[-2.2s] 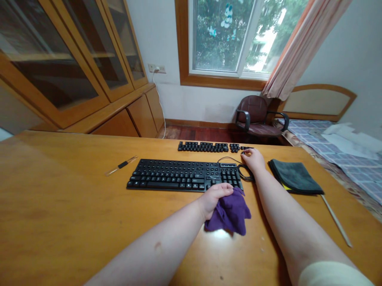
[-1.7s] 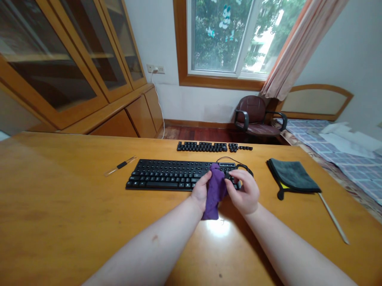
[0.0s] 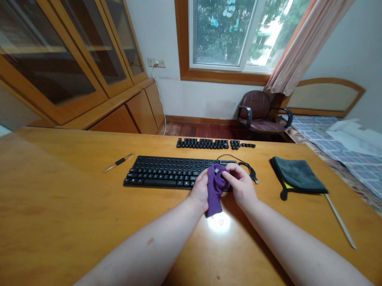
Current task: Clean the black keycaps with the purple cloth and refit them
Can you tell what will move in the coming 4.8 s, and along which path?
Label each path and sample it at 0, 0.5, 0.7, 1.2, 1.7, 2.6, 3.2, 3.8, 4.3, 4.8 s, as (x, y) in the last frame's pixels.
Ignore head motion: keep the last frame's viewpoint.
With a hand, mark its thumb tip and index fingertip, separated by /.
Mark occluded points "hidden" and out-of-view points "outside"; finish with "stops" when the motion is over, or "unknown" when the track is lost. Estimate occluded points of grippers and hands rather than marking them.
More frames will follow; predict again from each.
left hand: (214, 170)/(216, 168) (216, 170)/(217, 167) (215, 171)/(215, 167) (215, 171)/(215, 168) (216, 171)/(214, 168) (218, 174)/(220, 173) (218, 175)/(218, 175) (217, 177)/(220, 174) (217, 178)/(219, 172) (215, 171)/(216, 168)
right hand: (224, 174)/(227, 173) (238, 165)/(233, 163) (231, 169)/(228, 170) (227, 169)/(223, 171) (223, 175)/(222, 172) (224, 176)/(224, 176) (224, 175)/(221, 170) (222, 174)/(222, 175) stops

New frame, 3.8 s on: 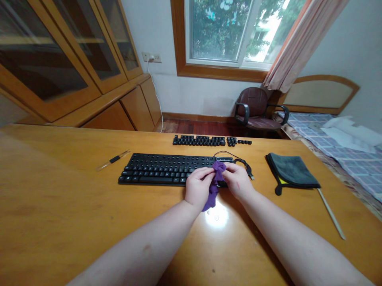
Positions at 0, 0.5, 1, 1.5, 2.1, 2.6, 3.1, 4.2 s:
purple cloth: (214, 185) (213, 186) (213, 185) (214, 185) (213, 187) (213, 187) (222, 191) (228, 198)
black keycap: hidden hidden (215, 168) (214, 167) (216, 168) (217, 168) (227, 160) (215, 166)
left hand: (213, 173)/(216, 171) (212, 174)/(215, 169) (211, 168)/(212, 165) (212, 169)/(212, 167) (212, 169)/(212, 167) (212, 170)/(212, 167) (219, 188)/(224, 187) (223, 192)/(226, 194)
right hand: (218, 171)/(218, 172) (218, 170)/(217, 172) (217, 172)/(215, 171) (219, 169)/(218, 167) (218, 171)/(218, 167) (216, 173)/(218, 168) (227, 163)/(228, 158) (215, 167)/(214, 165)

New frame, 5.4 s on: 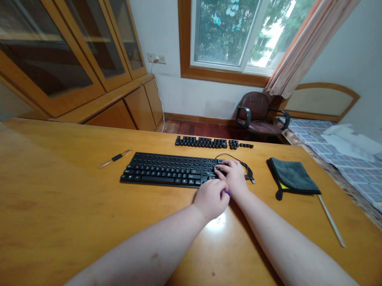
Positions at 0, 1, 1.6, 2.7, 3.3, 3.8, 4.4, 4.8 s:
purple cloth: (227, 193) (229, 197) (222, 200) (213, 189) stops
black keycap: hidden hidden hidden (237, 146) (237, 137) (229, 152) (218, 172) (217, 172)
left hand: (223, 193)/(226, 195) (223, 194)/(226, 197) (220, 186)/(223, 185) (210, 170)/(221, 172) (213, 169)/(223, 172) (219, 172)/(228, 173) (217, 169)/(227, 173) (217, 169)/(225, 172)
right hand: (216, 170)/(216, 167) (215, 171)/(213, 170) (219, 170)/(218, 165) (235, 150)/(235, 145) (238, 141)/(238, 137) (221, 180)/(218, 173) (229, 171)/(219, 164) (228, 173)/(219, 167)

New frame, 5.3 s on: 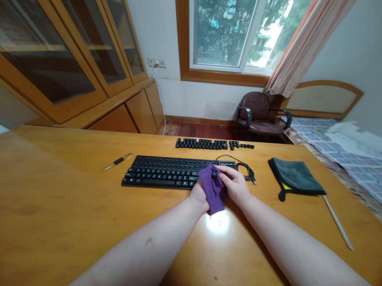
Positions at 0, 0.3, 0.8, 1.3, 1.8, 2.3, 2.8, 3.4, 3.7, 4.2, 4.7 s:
black keycap: (214, 173) (214, 173) hidden hidden hidden hidden (220, 163) hidden hidden hidden (216, 169)
left hand: (214, 170)/(223, 172) (213, 169)/(220, 171) (219, 174)/(216, 168) (214, 174)/(214, 170) (214, 175)/(215, 170) (217, 173)/(215, 166) (217, 173)/(215, 166) (214, 174)/(217, 169) (214, 174)/(216, 169) (213, 174)/(214, 168) (214, 172)/(214, 165)
right hand: (218, 174)/(213, 169) (224, 172)/(219, 172) (219, 173)/(217, 167) (218, 174)/(219, 171) (218, 173)/(217, 169) (218, 171)/(217, 167) (223, 166)/(222, 161) (220, 168)/(219, 167) (219, 171)/(218, 169) (217, 173)/(216, 170) (222, 167)/(220, 163)

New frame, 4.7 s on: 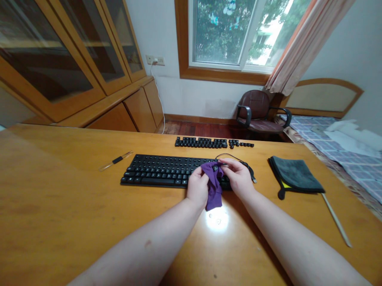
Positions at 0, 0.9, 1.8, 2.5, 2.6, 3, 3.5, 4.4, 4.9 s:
purple cloth: (213, 184) (226, 194) (232, 211) stops
black keycap: (215, 168) (227, 159) (215, 168) (215, 169) (215, 169) (217, 169) (215, 168) stops
left hand: (213, 171)/(213, 164) (221, 191)/(228, 196) (228, 202)/(230, 208) stops
right hand: (222, 166)/(219, 161) (228, 162)/(228, 158) (217, 170)/(215, 167) (217, 170)/(215, 168) unknown

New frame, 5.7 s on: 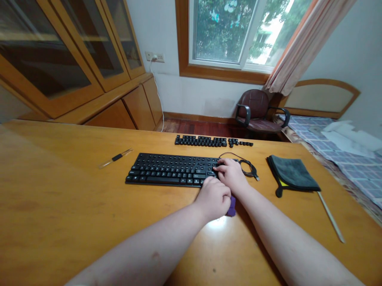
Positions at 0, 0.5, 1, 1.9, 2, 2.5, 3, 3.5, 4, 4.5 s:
purple cloth: (232, 207) (219, 186) (217, 180) (213, 186) (213, 185) (214, 182) (214, 182) (213, 185) (215, 186) (216, 187)
black keycap: hidden hidden (232, 143) (223, 154) (222, 156) (215, 166) (214, 168) hidden hidden hidden
left hand: (225, 197)/(227, 203) (220, 171)/(222, 165) (212, 164)/(223, 165) (215, 166)/(224, 165) (214, 167)/(219, 165) (211, 164)/(220, 165) (211, 164)/(216, 166) (214, 166)/(216, 168) (216, 169)/(217, 169) (218, 170)/(218, 171)
right hand: (218, 170)/(214, 171) (234, 159)/(231, 155) (231, 147)/(232, 143) (217, 171)/(215, 165) (217, 170)/(214, 164) (224, 164)/(218, 156) (218, 168)/(217, 166) (214, 175)/(213, 168) (218, 171)/(215, 169) (219, 168)/(215, 171)

